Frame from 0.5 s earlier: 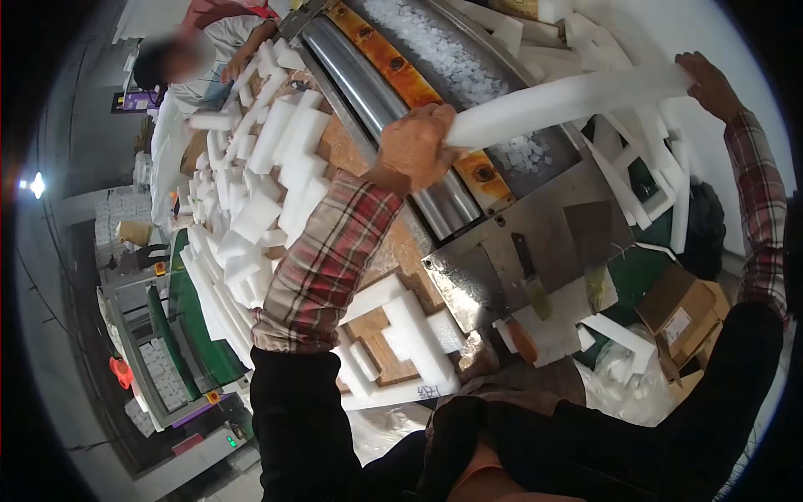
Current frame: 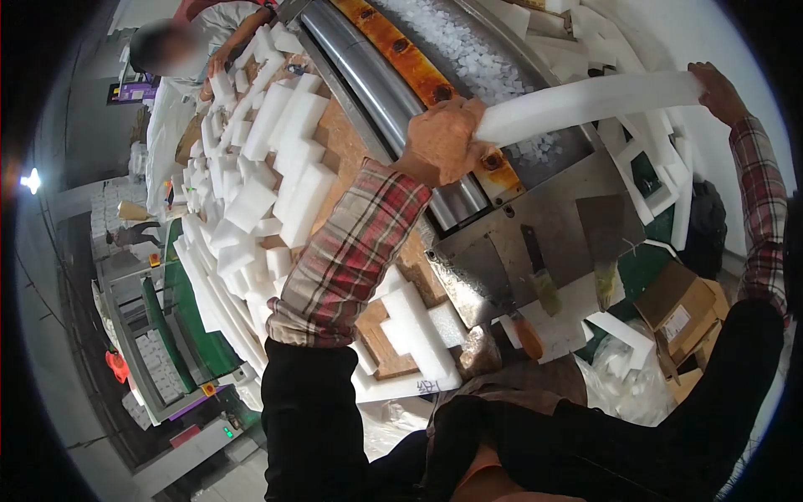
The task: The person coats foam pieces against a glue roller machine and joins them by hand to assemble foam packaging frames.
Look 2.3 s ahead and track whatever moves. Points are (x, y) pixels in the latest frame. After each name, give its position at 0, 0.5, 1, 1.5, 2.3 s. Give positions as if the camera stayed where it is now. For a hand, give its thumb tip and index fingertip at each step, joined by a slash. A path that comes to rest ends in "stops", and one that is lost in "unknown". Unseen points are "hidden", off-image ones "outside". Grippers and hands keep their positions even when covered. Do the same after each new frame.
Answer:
long white foam strip: (592, 99) (482, 137) (320, 286) (333, 399) (357, 402)
left hand: (475, 145)/(475, 119) (372, 211)/(359, 185) (282, 343)/(268, 331) (294, 410)/(280, 404) (308, 409)/(297, 401)
right hand: (709, 100)/(690, 72) (631, 83)/(606, 58) (379, 217)/(377, 216) (390, 402)/(392, 381) (419, 406)/(425, 393)

